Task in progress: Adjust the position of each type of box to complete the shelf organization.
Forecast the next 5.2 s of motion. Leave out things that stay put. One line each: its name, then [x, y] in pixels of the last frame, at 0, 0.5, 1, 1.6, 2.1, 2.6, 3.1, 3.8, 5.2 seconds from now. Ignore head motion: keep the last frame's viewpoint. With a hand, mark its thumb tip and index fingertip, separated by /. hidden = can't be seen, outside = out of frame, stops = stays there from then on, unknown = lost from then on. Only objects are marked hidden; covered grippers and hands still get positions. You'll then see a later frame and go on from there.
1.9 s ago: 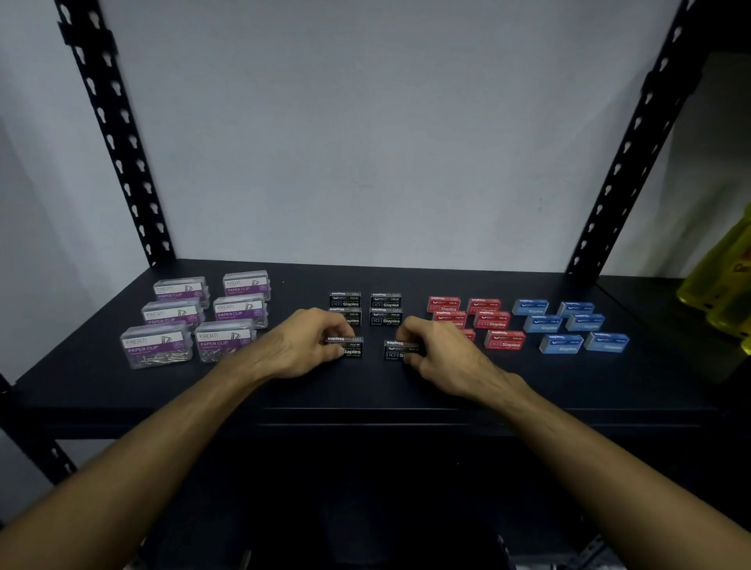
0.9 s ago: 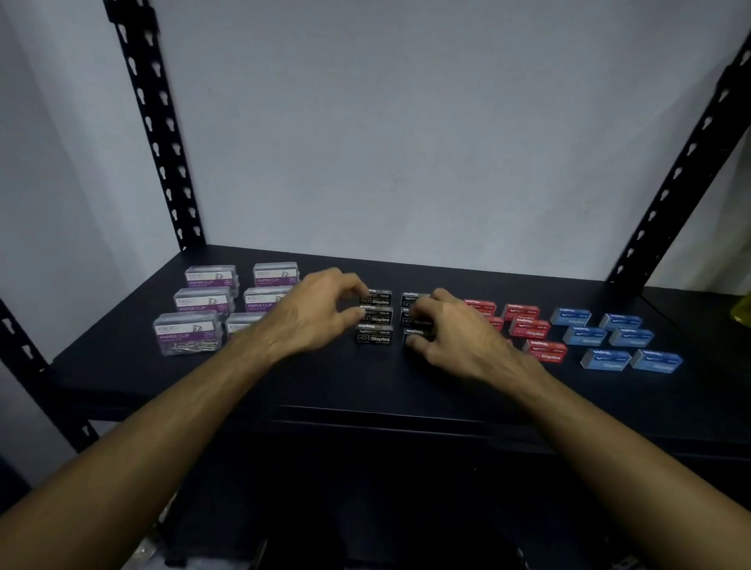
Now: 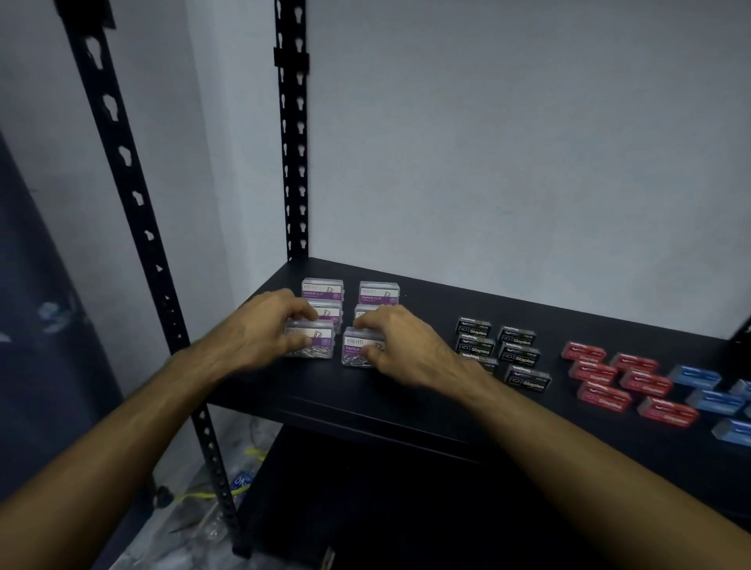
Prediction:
purple paper clip box: [310, 340] [338, 345] [350, 345] stops
purple paper clip box: [365, 349] [396, 355] [396, 354] [398, 358] [398, 358] [395, 355] stops
purple paper clip box: [323, 313] [323, 313] [323, 313] [323, 318] [351, 324] [355, 323] [358, 323] stops
purple paper clip box: [367, 315] [367, 315] [367, 315] [372, 318] [391, 329] [400, 331] [403, 330] [406, 333] [403, 325]
purple paper clip box: [323, 290] [323, 290] [323, 290] [323, 290] [323, 290] [323, 290] [323, 290] [323, 293] [363, 305]
purple paper clip box: [379, 294] [379, 294] [379, 294] [379, 294] [379, 294] [379, 294] [379, 294] [377, 296] [404, 312]
left hand: [313, 338]/[317, 316] [336, 346]/[346, 325] [350, 346]/[359, 324] [326, 302]/[333, 300] [352, 307]/[363, 306] [363, 334]/[368, 303] [356, 350]/[373, 308] [328, 284]/[333, 272] [362, 349]/[380, 293]
right hand: [363, 343]/[356, 319] [393, 353]/[386, 326] [392, 352]/[386, 325] [373, 300]/[365, 299] [395, 310]/[381, 308] [381, 365]/[388, 314] [394, 364]/[394, 308] [384, 281]/[378, 271] [388, 353]/[394, 295]

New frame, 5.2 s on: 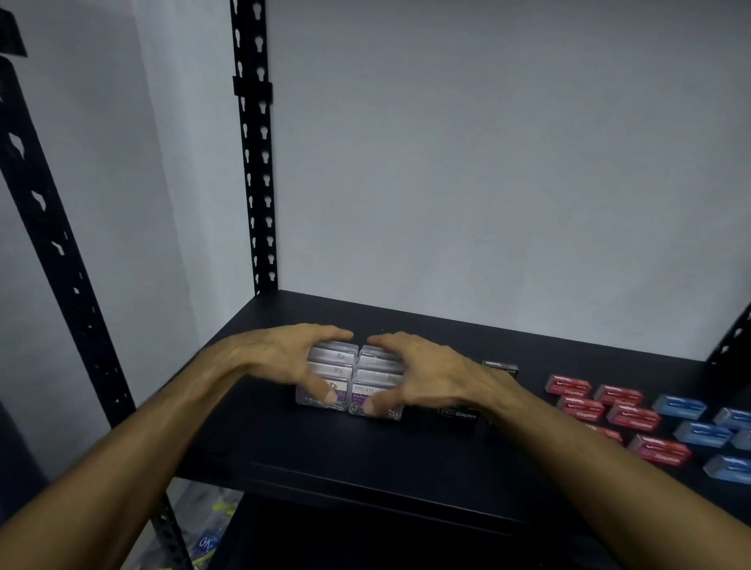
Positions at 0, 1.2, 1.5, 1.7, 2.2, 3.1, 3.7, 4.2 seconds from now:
purple paper clip box: [375, 400] [407, 402] stops
left hand: [335, 400]/[353, 332] [381, 280]/[398, 275] [474, 391]/[474, 369] [485, 418]/[485, 395] [473, 410]/[476, 397] [486, 383]/[480, 373] [468, 382]/[473, 382] [479, 381]/[484, 385]
right hand: [363, 404]/[368, 334] [415, 348]/[423, 303] [498, 379]/[489, 357] [523, 414]/[513, 402] [521, 417]/[504, 407] [525, 400]/[516, 386] [514, 386]/[499, 391] [513, 389]/[494, 392]

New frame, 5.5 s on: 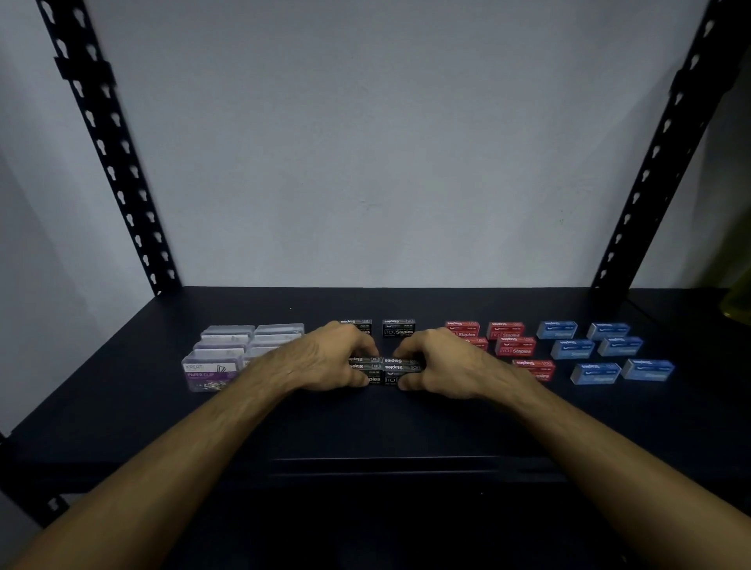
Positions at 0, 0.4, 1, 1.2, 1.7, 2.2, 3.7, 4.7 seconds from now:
black staple box: [357, 327] [358, 328] [366, 329] [366, 329] [370, 347] [369, 356] [366, 350] [367, 350]
black staple box: [399, 328] [396, 328] [390, 329] [390, 329] [397, 347] [398, 356] [399, 349] [391, 350]
left hand: [372, 377]/[380, 358] [365, 320]/[363, 307] [364, 329]/[367, 328] [367, 329]/[368, 328] [372, 335]/[370, 347] [372, 344]/[369, 358] [367, 376]/[376, 350] [487, 374]/[487, 351]
right hand: [395, 382]/[391, 363] [401, 324]/[401, 311] [398, 323]/[387, 326] [399, 323]/[386, 326] [409, 332]/[391, 342] [410, 345]/[393, 356] [398, 375]/[390, 354] [532, 373]/[525, 357]

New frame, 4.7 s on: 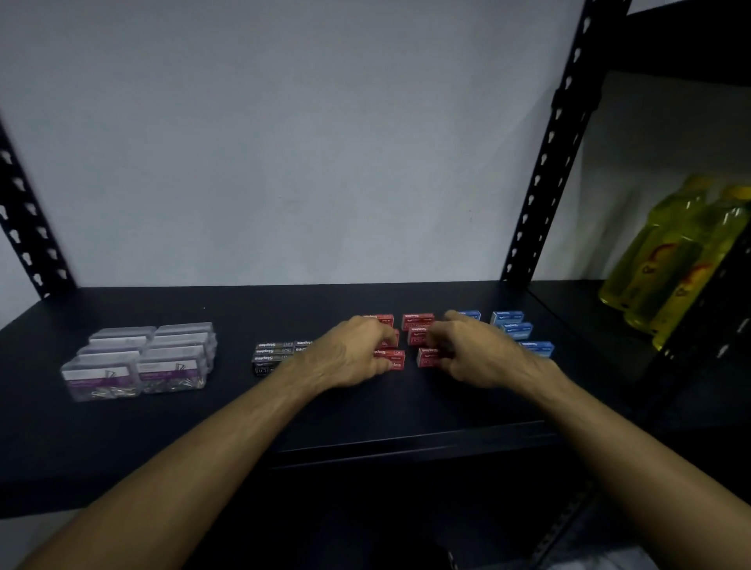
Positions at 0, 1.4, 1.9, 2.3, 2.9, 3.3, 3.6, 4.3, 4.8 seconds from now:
red staple box: [432, 357] [426, 359] [426, 359] [426, 359] [421, 359] stops
left hand: [394, 362]/[397, 341] [393, 327]/[390, 311] [390, 333]/[393, 332] [396, 329]/[399, 334] [403, 357]/[399, 346] [395, 362]/[396, 344] [399, 363]/[395, 338] [389, 323]/[387, 321] [390, 320]/[392, 326]
right hand: [435, 359]/[430, 345] [432, 325]/[424, 320] [420, 325]/[411, 332] [420, 326]/[408, 335] [414, 356]/[409, 348] [414, 359]/[405, 344] [412, 361]/[404, 342] [420, 319]/[410, 320] [410, 318]/[402, 329]

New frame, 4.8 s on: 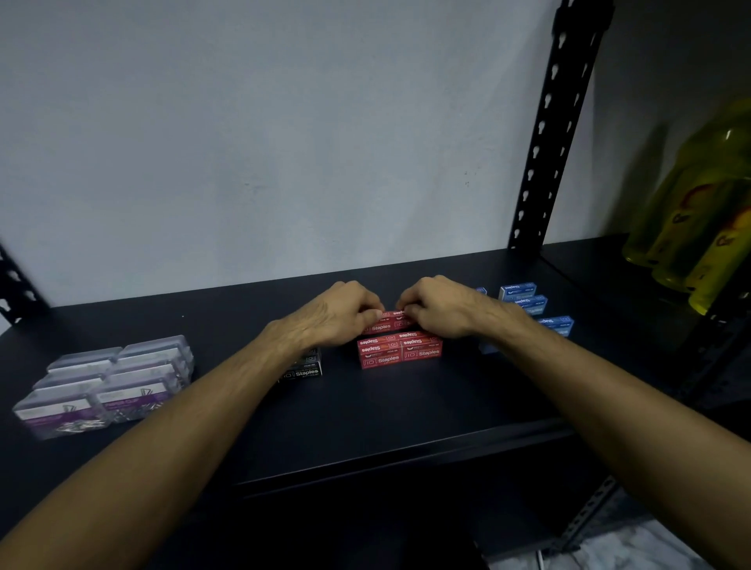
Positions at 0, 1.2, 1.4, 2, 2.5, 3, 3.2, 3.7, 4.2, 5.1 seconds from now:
red staple box: [380, 323] [376, 336] stops
blue staple box: [487, 347] [487, 347] [487, 347] [487, 347] [503, 340] [493, 336] [490, 336] [487, 335] stops
blue staple box: [557, 326] [557, 326] [557, 326] [557, 326] [554, 330] [536, 333] [527, 334] [520, 333] stops
blue staple box: [532, 306] [532, 306] [532, 306] [532, 306] [532, 306] [532, 306] [532, 306] [532, 306] [532, 306] [517, 313]
left hand: [382, 310]/[386, 316] [391, 359]/[387, 331] [388, 361]/[384, 332] [418, 284]/[418, 270] [511, 335]/[501, 317] [493, 334]/[494, 321] [489, 333]/[490, 319] [488, 334]/[489, 321] [479, 298]/[475, 290] [485, 310]/[486, 309]
right hand: [405, 306]/[397, 318] [413, 357]/[401, 333] [408, 358]/[396, 332] [468, 312]/[450, 280] [553, 330]/[535, 312] [541, 332]/[529, 333] [529, 331]/[517, 332] [521, 330]/[506, 328] [551, 291]/[530, 283] [520, 300]/[500, 308]

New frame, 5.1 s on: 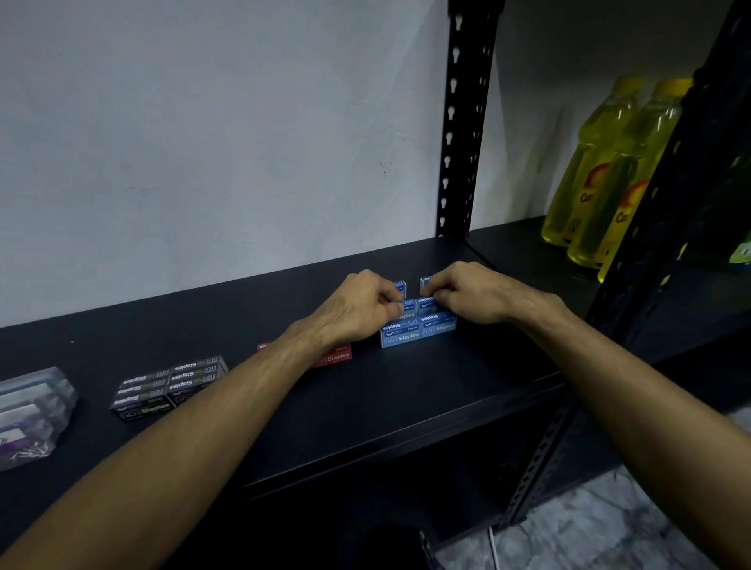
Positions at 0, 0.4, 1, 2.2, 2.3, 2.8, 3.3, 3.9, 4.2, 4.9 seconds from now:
blue staple box: [400, 335] [400, 335] [401, 334] [400, 336] [400, 336] [400, 336] [400, 336] [400, 335] [401, 333] [382, 347]
blue staple box: [438, 324] [438, 324] [434, 325] [438, 325] [438, 325] [438, 325] [438, 325] [435, 326] [434, 325] [416, 338]
blue staple box: [398, 289] [398, 289] [398, 289] [393, 292] [395, 292] [393, 303] [396, 312] [394, 313] [396, 314] hidden
blue staple box: [427, 286] [427, 286] [427, 286] [427, 286] [424, 288] [420, 296] [423, 305] [422, 307] [425, 307] hidden
left hand: [401, 305]/[403, 304] [395, 306]/[402, 311] [412, 337]/[405, 322] [394, 290]/[394, 287] [395, 290]/[396, 289] [396, 293]/[398, 296] [392, 303]/[396, 315] [413, 338]/[403, 315] [407, 338]/[403, 314] [393, 326]/[382, 285]
right hand: [435, 292]/[418, 300] [436, 295]/[421, 310] [439, 333]/[420, 318] [436, 280]/[419, 278] [432, 281]/[415, 281] [422, 285]/[407, 290] [424, 295]/[412, 308] [421, 327]/[408, 310] [432, 332]/[411, 309] [400, 315]/[398, 269]

